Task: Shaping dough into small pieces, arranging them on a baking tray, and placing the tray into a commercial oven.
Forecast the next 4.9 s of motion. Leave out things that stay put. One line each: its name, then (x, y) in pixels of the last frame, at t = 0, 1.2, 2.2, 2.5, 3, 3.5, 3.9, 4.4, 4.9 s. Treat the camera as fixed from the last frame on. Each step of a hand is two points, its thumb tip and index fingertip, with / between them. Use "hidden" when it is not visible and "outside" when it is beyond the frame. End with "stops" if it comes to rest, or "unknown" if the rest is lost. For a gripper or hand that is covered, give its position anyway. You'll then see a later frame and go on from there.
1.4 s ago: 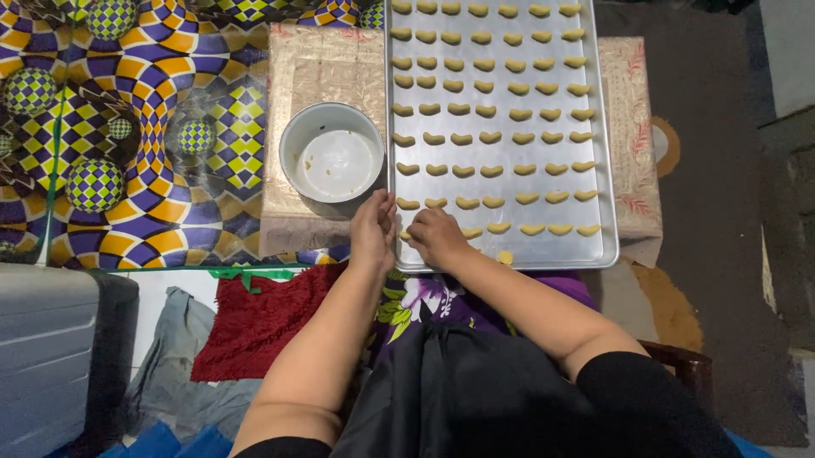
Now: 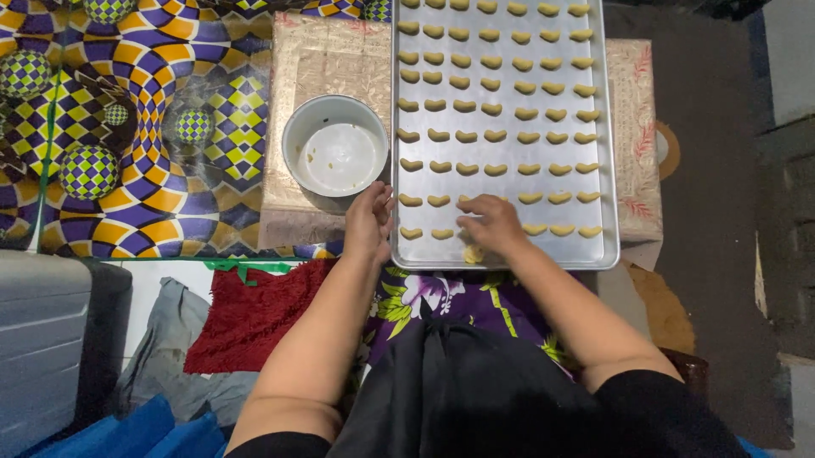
lump of yellow dough: (472, 254) (509, 239) (478, 254) hidden hidden hidden hidden hidden hidden
left hand: (376, 182)/(384, 183) (447, 215)/(442, 207) (455, 203)/(459, 205) (474, 197)/(518, 213) (487, 185)/(537, 208) (462, 189)/(511, 202) (462, 178)/(538, 197) (461, 191)/(515, 207) (457, 185)/(522, 195)
right hand: (460, 220)/(458, 208) (499, 238)/(491, 225) (491, 247)/(490, 234) (505, 230)/(497, 220) (482, 245)/(509, 183) (469, 257)/(501, 198) (474, 232)/(522, 179) (459, 256)/(494, 200) (468, 247)/(512, 185)

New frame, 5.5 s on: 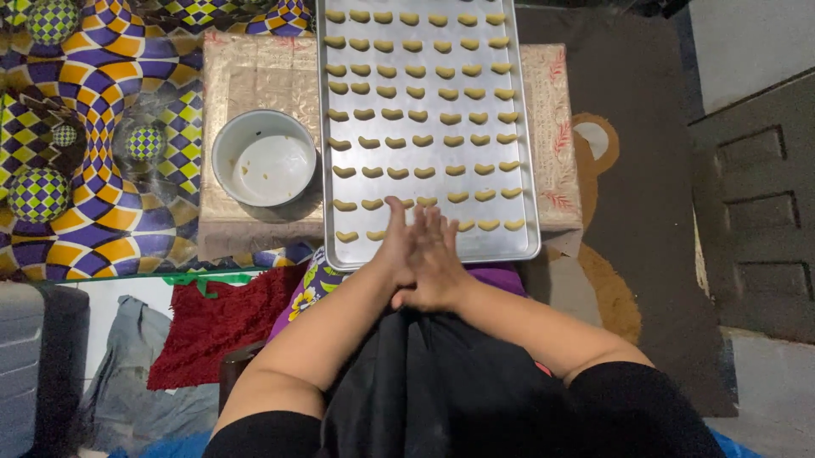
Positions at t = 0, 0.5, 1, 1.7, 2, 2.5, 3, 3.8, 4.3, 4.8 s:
small yellow dough piece: hidden hidden hidden hidden hidden (425, 241) (432, 245) (441, 249) hidden hidden
left hand: (385, 194)/(456, 202) (391, 193)/(454, 210) (386, 189)/(448, 179) (383, 198)/(443, 178) (381, 189)/(446, 180) (373, 201)/(434, 193) (435, 205)/(429, 207) (381, 198)/(381, 200) (388, 206)/(388, 208) (389, 205)/(419, 221)
right hand: (395, 292)/(413, 215) (418, 219)/(454, 172) (405, 244)/(434, 188) (405, 265)/(438, 193) (404, 254)/(439, 181) (418, 257)/(424, 236) (427, 262)/(429, 260) (448, 253)/(442, 248) (415, 253)/(415, 243) (413, 238)/(408, 229)

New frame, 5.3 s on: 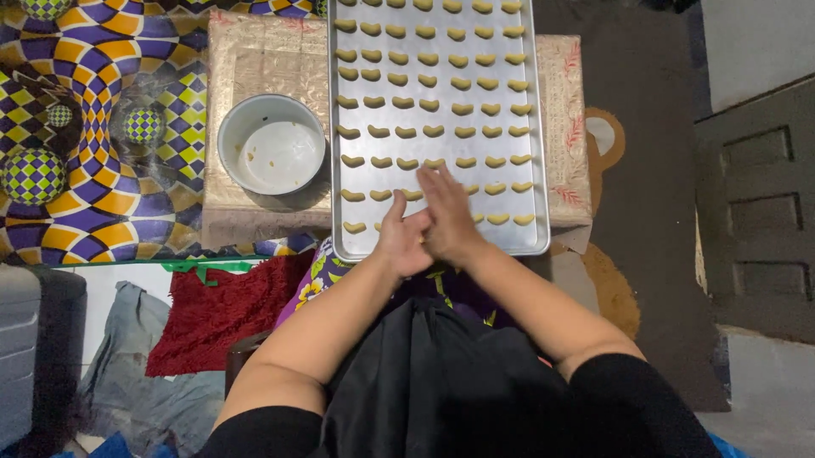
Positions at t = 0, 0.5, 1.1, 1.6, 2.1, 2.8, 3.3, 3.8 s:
left hand: (393, 182)/(448, 193) (386, 183)/(450, 191) (392, 235)/(428, 201) (381, 177)/(451, 194) (393, 184)/(460, 201) (404, 184)/(468, 208) (383, 191)/(461, 204) (385, 190)/(445, 178)
right hand: (423, 238)/(421, 183) (397, 284)/(408, 207) (408, 239)/(435, 178) (393, 270)/(421, 194) (402, 251)/(424, 188) (406, 242)/(428, 180) (401, 281)/(409, 209) (415, 213)/(455, 165)

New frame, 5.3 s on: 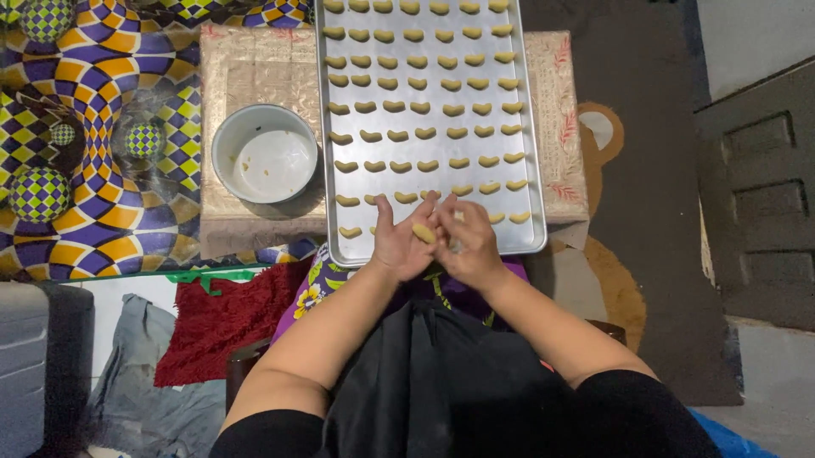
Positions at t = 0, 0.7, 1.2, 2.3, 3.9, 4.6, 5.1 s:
small yellow dough piece: (424, 233) (426, 236) (427, 238) (471, 247) (474, 238) stops
left hand: (369, 198)/(439, 191) (381, 180)/(455, 186) (393, 194)/(430, 196) (370, 194)/(382, 199) (392, 191)/(434, 197) (371, 187)/(436, 194) (414, 185)/(451, 200)
right hand: (427, 246)/(435, 205) (404, 242)/(427, 182) (424, 246)/(425, 230) (478, 249)/(475, 244) (406, 262)/(403, 202) (409, 229)/(425, 181) (417, 209)/(428, 162)

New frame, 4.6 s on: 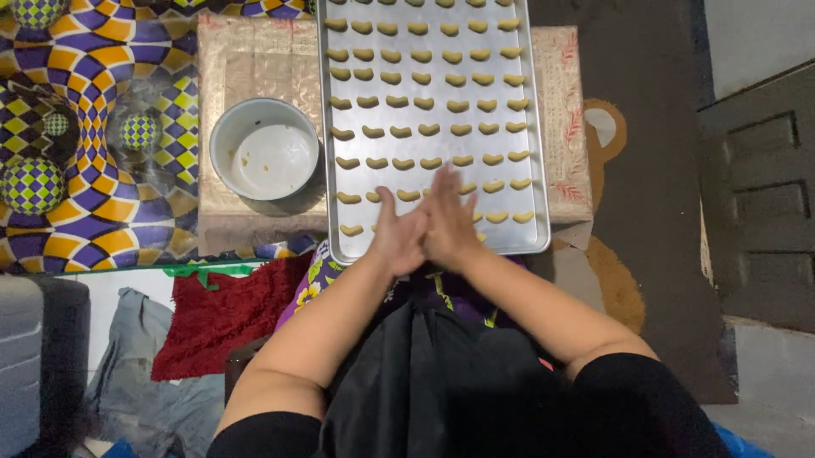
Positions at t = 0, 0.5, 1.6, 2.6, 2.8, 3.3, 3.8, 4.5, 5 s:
lump of yellow dough: hidden (427, 236) (334, 209) (338, 223) (396, 231) hidden hidden hidden hidden
left hand: (373, 184)/(439, 192) (417, 183)/(454, 197) (330, 187)/(334, 173) (304, 186)/(346, 181) (357, 188)/(401, 186) (370, 188)/(445, 196) (389, 194)/(456, 207) (385, 194)/(443, 201) (383, 186)/(436, 174)
right hand: (412, 227)/(428, 178) (420, 207)/(431, 159) (453, 225)/(450, 219) (392, 224)/(390, 211) (398, 213)/(392, 178) (388, 284)/(397, 204) (416, 232)/(439, 169) (424, 228)/(443, 172) (408, 265)/(431, 182)

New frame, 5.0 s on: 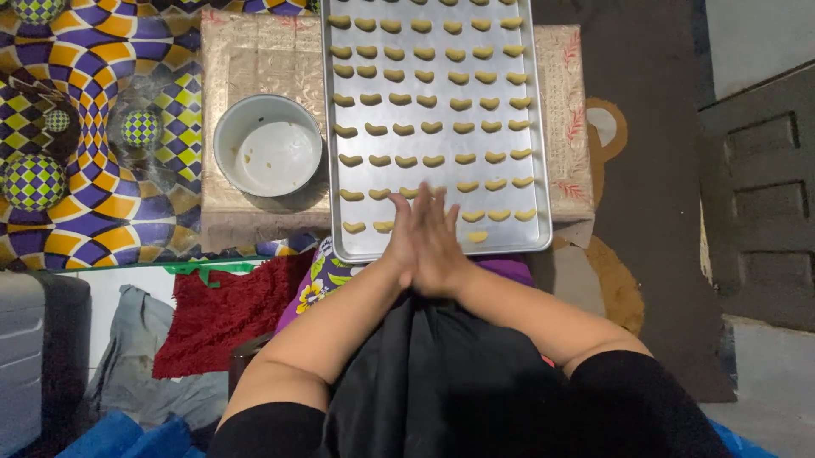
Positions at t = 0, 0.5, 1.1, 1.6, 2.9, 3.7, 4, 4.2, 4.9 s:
small yellow dough piece: (383, 226) (383, 226) (383, 226) (383, 226) (383, 226) (379, 225) (372, 227) (370, 238) hidden
left hand: (386, 184)/(438, 173) (383, 202)/(433, 183) (384, 192)/(440, 176) (366, 193)/(434, 188) (349, 205)/(345, 199) (320, 188)/(326, 183) (347, 193)/(366, 198) (366, 199)/(394, 202) (371, 194)/(425, 197)
right hand: (410, 264)/(433, 181) (413, 216)/(459, 163) (414, 205)/(458, 162) (439, 223)/(442, 183) (425, 249)/(422, 244) (388, 237)/(379, 232) (381, 233)/(380, 209) (380, 239)/(378, 225) (375, 240)/(393, 182)

